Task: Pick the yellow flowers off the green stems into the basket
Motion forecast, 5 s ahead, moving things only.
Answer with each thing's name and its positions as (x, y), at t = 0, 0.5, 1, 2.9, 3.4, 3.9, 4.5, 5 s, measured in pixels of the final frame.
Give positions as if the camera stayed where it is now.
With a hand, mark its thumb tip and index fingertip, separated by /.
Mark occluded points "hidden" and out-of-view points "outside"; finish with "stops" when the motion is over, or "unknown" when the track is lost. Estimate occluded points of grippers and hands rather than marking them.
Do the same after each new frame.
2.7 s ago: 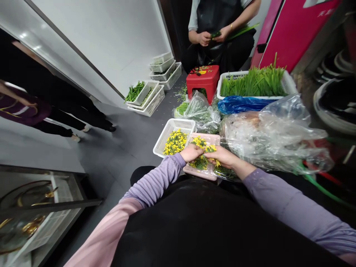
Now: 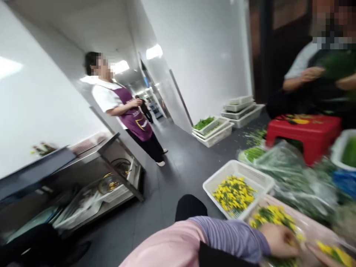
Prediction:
bunch of yellow flowers: hidden hidden (320, 244) hidden hidden (329, 254) (348, 250) (334, 259)
left hand: (294, 251)/(290, 246) (292, 249)/(289, 246) (297, 238)/(298, 239) unknown

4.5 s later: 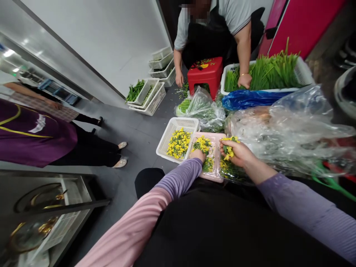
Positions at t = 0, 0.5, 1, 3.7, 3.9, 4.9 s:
bunch of yellow flowers: (229, 148) (225, 157) (221, 166) (225, 159) (227, 144) (219, 156)
left hand: (205, 154)/(201, 154) (205, 158)/(204, 159) (209, 161)/(209, 161) (209, 168)/(206, 170) (198, 165)/(200, 164) (210, 159)/(212, 155)

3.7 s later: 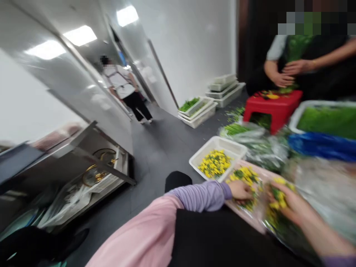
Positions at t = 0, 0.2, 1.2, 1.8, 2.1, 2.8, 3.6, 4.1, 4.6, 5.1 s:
bunch of yellow flowers: (278, 196) (286, 180) (269, 190) (278, 184) (282, 182) (270, 181) (279, 184) (275, 192) (275, 189) (274, 186)
left hand: (249, 198)/(245, 197) (233, 189)/(235, 189) (254, 188)/(256, 186) (243, 184)/(239, 188) (244, 179)/(240, 177) (257, 182)/(257, 184) (254, 187)/(249, 192) (253, 198)/(252, 197) (250, 186)/(249, 188) (239, 194)/(242, 191)
right hand: (267, 180)/(272, 182) (280, 172)/(282, 172) (255, 187)/(259, 185) (267, 174)/(270, 175) (270, 171)/(273, 175) (258, 175)/(260, 176) (267, 174)/(268, 174) (263, 185)/(261, 183) unknown

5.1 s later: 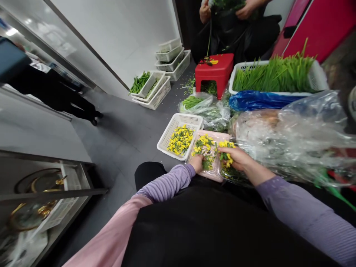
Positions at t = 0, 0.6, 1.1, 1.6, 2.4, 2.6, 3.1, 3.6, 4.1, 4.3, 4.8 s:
bunch of yellow flowers: (226, 152) (226, 151) (216, 154) (223, 150) (218, 152) (224, 148) (230, 148) (226, 151) (221, 151) (222, 150) (223, 161)
left hand: (204, 166)/(206, 162) (208, 149)/(208, 150) (207, 155)/(208, 156) (201, 157)/(201, 156) (210, 152)/(209, 157) (208, 150)/(205, 156) (208, 156)/(207, 153) (213, 153)/(212, 154) (213, 153)/(211, 154) (214, 152)/(212, 154) (217, 162)/(214, 166)
right hand: (217, 150)/(218, 148) (218, 150)/(218, 148) (213, 158)/(211, 155) (219, 155)/(219, 155) (214, 158)/(212, 153) (218, 153)/(216, 149) (220, 147)/(219, 143) (218, 149)/(217, 146) (213, 150)/(211, 147) (215, 150)/(212, 146) (215, 159)/(213, 154)

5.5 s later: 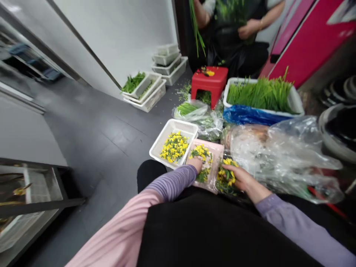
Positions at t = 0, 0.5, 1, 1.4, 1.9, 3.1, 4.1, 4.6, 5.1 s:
bunch of yellow flowers: (227, 172) (238, 200) (216, 187) (214, 182) (218, 184) (197, 159) hidden hidden hidden
right hand: (221, 166)/(222, 165) (229, 191)/(231, 192) (206, 181)/(208, 178) (206, 175)/(205, 174) (211, 178)/(209, 176) (193, 154)/(192, 153) (209, 157)/(209, 157) (217, 174)/(219, 173) (215, 170)/(216, 169)

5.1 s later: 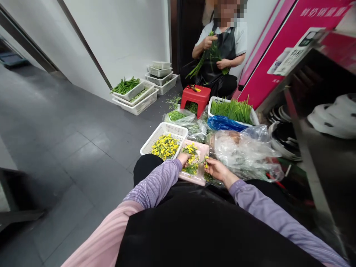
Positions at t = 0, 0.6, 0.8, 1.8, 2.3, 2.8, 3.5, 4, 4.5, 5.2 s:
small bunch of yellow flower sprigs: (206, 162) (200, 157) (199, 158) (205, 161) (197, 154) (201, 158) (207, 155) (207, 153) (205, 156) (200, 160)
right hand: (206, 160)/(207, 159) (199, 156)/(200, 153) (199, 156)/(198, 154) (203, 160)/(203, 159) (192, 156)/(193, 157) (197, 159)/(196, 158) (201, 156)/(200, 155) (200, 153)/(203, 153) unknown

